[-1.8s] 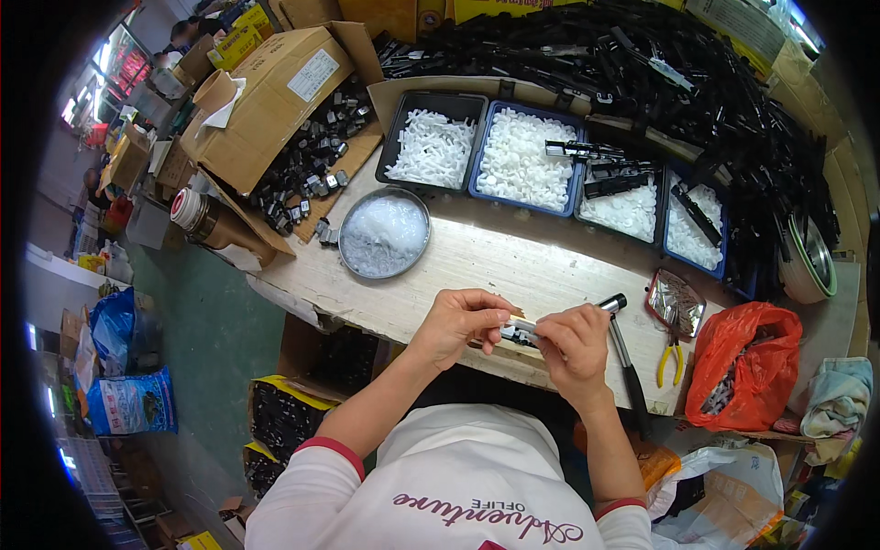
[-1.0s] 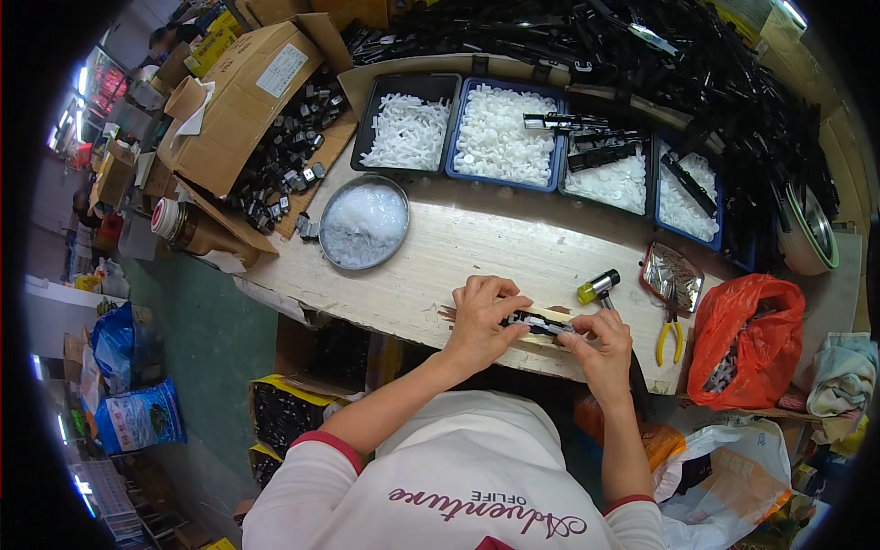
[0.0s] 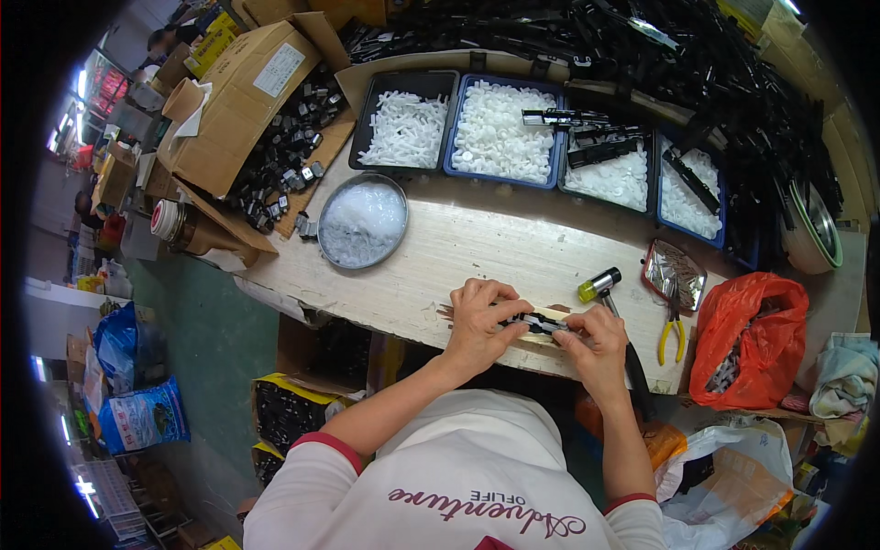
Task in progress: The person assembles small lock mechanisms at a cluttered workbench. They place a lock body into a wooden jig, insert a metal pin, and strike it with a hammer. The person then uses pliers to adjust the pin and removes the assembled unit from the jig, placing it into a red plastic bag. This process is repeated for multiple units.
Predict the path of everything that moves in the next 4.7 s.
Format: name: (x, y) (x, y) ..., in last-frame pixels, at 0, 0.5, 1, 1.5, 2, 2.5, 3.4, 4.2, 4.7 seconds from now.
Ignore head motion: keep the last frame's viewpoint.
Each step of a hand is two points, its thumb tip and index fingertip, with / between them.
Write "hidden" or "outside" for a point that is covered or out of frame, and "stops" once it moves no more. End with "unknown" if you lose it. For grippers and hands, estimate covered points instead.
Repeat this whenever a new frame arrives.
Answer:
mallet with yellow tip and black handle: (623, 337) (623, 337) (623, 337) (623, 337) (623, 337) (623, 337) (623, 337) (622, 327) (625, 365)
black lock body: (539, 323) (539, 324) (537, 323) (539, 322) (530, 321) (532, 325) (494, 312) (535, 326) (540, 327)
black lock cover plate: hidden hidden hidden hidden hidden hidden (513, 317) (530, 319) (535, 319)
left hand: (524, 329)/(527, 312) (522, 331)/(526, 323) (520, 332)/(527, 326) (519, 333)/(526, 326) (513, 333)/(520, 326) (514, 338)/(521, 331) (472, 327)/(470, 300) (489, 328)/(521, 314) (489, 328)/(532, 326)
right hand: (556, 337)/(568, 327) (558, 337)/(566, 326) (578, 347)/(570, 330) (573, 348)/(566, 334) (575, 336)/(562, 325) (697, 153)/(691, 138) (525, 334)/(528, 306) (600, 317)/(612, 293) (603, 348)/(606, 332)

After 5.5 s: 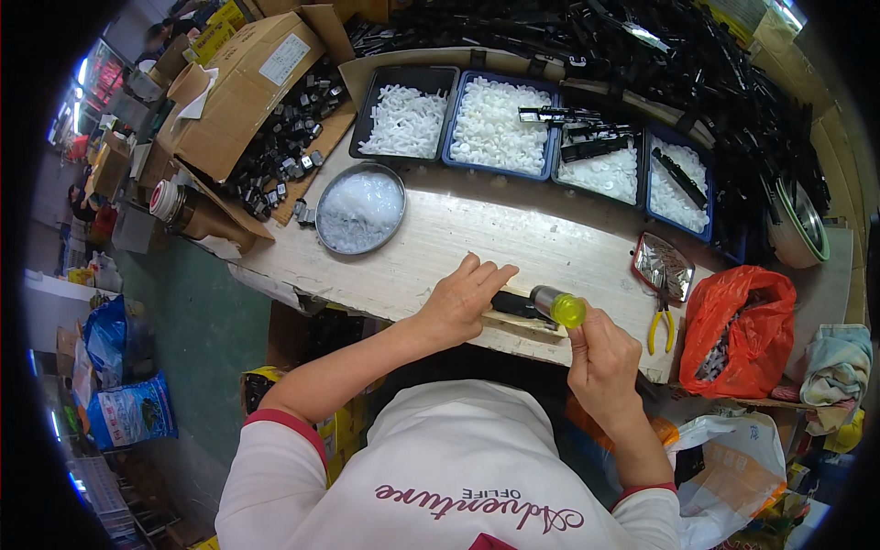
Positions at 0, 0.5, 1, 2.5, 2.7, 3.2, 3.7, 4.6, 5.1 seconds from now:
mallet with yellow tip and black handle: (594, 341) (557, 312) (612, 332) stops
yellow-handled pliers: (661, 318) (661, 318) (661, 318) (495, 341) (536, 303) (671, 291) (669, 298) (665, 316) (665, 316)
black lock body: (524, 311) (506, 305) (538, 313) (427, 360) (359, 342) hidden hidden hidden hidden
black lock cover plate: (517, 304) (504, 301) (539, 310) (427, 360) (359, 342) hidden hidden hidden hidden
black lock body: (595, 148) (595, 148) (595, 148) (595, 148) (595, 148) (595, 148) (591, 144) (507, 298) (497, 294)
small metal latch head: hidden hidden hidden hidden hidden (300, 212) (301, 233) (319, 257) (470, 292)
left hand: (480, 306)/(514, 268) (477, 312)/(472, 265) (514, 320)/(537, 286) (449, 321)/(463, 332) (374, 339)/(372, 325) (314, 227)/(312, 207) (316, 257)/(313, 236) (332, 269)/(326, 253) (470, 304)/(477, 283)
right hand: (558, 325)/(567, 312) (513, 296)/(528, 299) (598, 308)/(603, 295) (501, 366)/(515, 354) (541, 326)/(554, 318) (660, 297)/(670, 293) (595, 159)/(588, 153) (524, 320)/(509, 303) (505, 312)/(493, 304)

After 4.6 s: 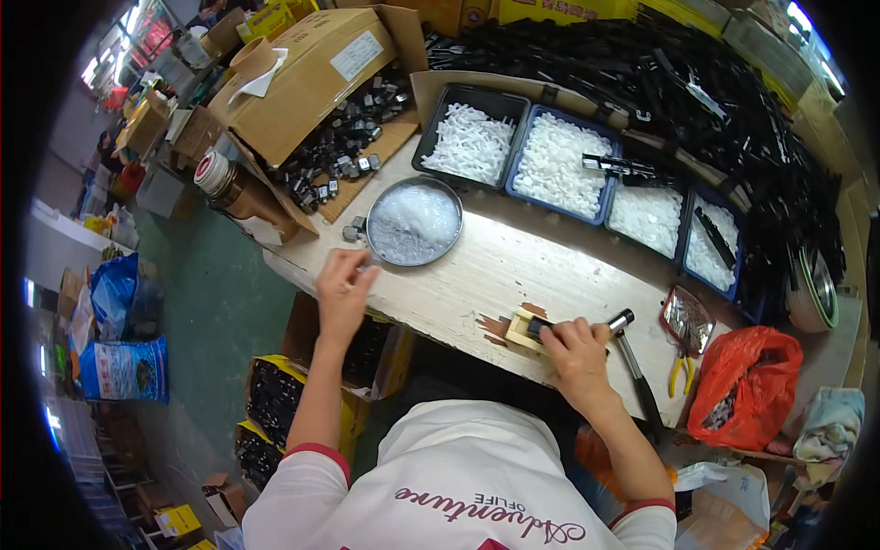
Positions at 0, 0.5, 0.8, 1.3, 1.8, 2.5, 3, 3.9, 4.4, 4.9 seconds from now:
black lock body: (549, 331) (541, 327) (548, 336) (551, 335) (556, 337) (566, 343) (566, 343) (566, 343) (566, 343) (548, 335)
small metal latch head: (366, 261) (515, 321) (521, 323) (529, 328) stops
small white plastic block: hidden hidden hidden hidden hidden (568, 180) (552, 175) (571, 310) (564, 317) (538, 334)
left hand: (376, 275)/(373, 258) (510, 332)/(520, 313) (521, 334)/(530, 322) (528, 330)/(534, 317) (524, 326)/(523, 321) (570, 186)/(561, 177) (556, 177)/(561, 171) (571, 313)/(582, 283) (556, 321)/(564, 308) (530, 335)/(544, 315)
right hand: (556, 354)/(546, 336) (540, 343)/(530, 334) (554, 324)/(548, 317) (552, 328)/(548, 320) (568, 322)/(564, 315) (679, 299)/(679, 295) (687, 298)/(686, 293) (587, 306)/(589, 305) (570, 322)/(577, 316) (552, 338)/(554, 336)

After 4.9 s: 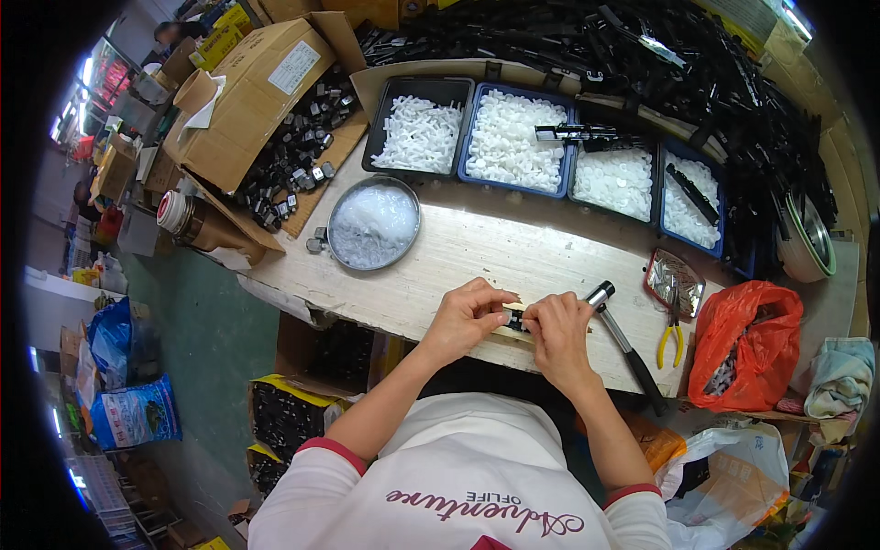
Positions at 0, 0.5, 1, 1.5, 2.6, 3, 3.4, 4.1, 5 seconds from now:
black lock body: (520, 320) (542, 324) (563, 328) (563, 328) (563, 328) (563, 328) (528, 322) (562, 329) (562, 329)
small white plastic clip: hidden hidden hidden hidden (563, 307) (550, 307) (527, 322) hidden hidden
left hand: (506, 321)/(517, 299) (514, 322)/(517, 305) (594, 188)/(591, 181) (592, 180)/(597, 175) (554, 311)/(560, 304) (541, 306)/(545, 302) (517, 336)/(523, 310) (557, 310)/(559, 294) (688, 199)/(686, 202)
right hand: (530, 322)/(530, 319) (574, 309)/(572, 301) (663, 279)/(664, 273) (666, 276)/(664, 269) (571, 305)/(573, 303) (559, 316)/(561, 309) (541, 330)/(541, 325) (652, 290)/(655, 283) (655, 279)/(656, 269)

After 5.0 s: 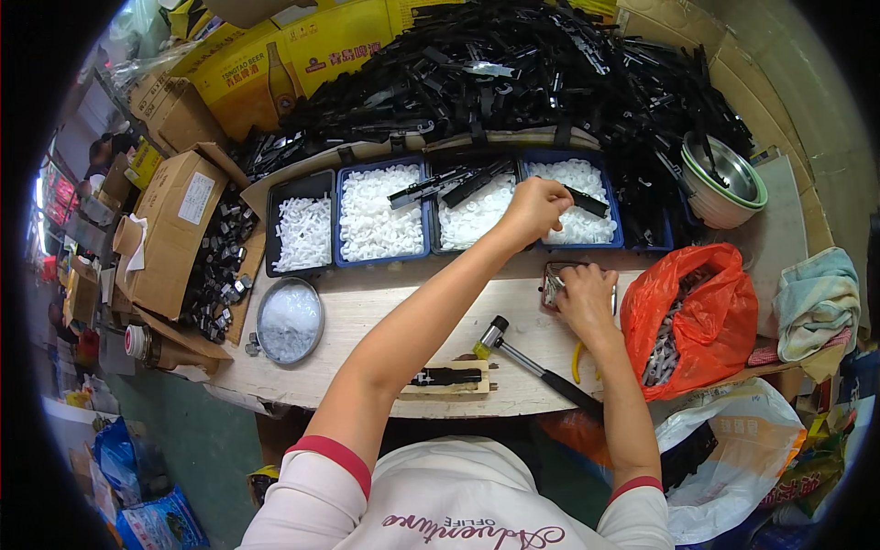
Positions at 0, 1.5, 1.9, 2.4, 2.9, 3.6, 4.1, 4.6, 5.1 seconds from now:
black lock body: (443, 375) (443, 375) (443, 375) (428, 376) (428, 376) (440, 378) (431, 379) (431, 378) (405, 383)
left hand: (568, 203)/(568, 206) (445, 373)/(446, 361) (439, 371)/(442, 361) (429, 385)/(426, 377) (437, 384)/(435, 378) (442, 385)/(446, 373) (442, 390)/(439, 371) (444, 385)/(440, 370) (320, 250)/(314, 243)
right hand: (564, 291)/(563, 281) (453, 362)/(452, 360) (455, 373)/(449, 365) (456, 377)/(455, 375) (455, 380)/(454, 377) (685, 312)/(695, 293) (686, 307)/(689, 298) (681, 308)/(687, 294) (697, 295)/(702, 280)

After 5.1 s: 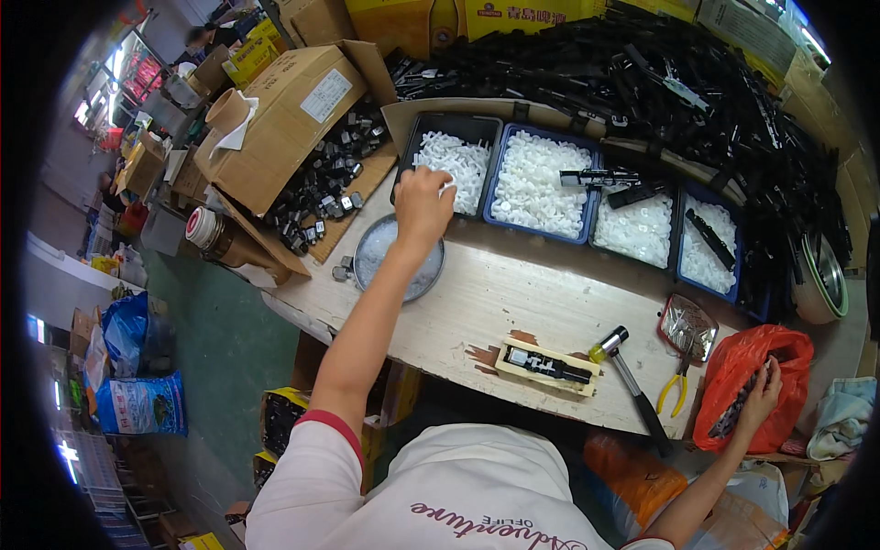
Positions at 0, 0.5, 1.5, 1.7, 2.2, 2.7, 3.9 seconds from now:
black lock body: (549, 366) (549, 366) (549, 366) (549, 366) (549, 366) (562, 370) (566, 372)
grey metal pin: hidden hidden (704, 359) (573, 354) (542, 358) (595, 375) (569, 372)
thin white plastic lever: (448, 184) (445, 156) (405, 275) (479, 315) (527, 347) hidden hidden
left hand: (459, 194)/(454, 186) (452, 154)/(453, 159) (416, 281)/(419, 273) (473, 313)/(479, 307) (518, 339)/(524, 336) (541, 370)/(548, 345) (548, 373)/(549, 360)
right hand: (766, 370)/(773, 359) (764, 379)/(771, 370) (706, 370)/(711, 359) (588, 367)/(590, 355) (556, 373)/(554, 363) (605, 385)/(607, 373) (584, 379)/(586, 372)

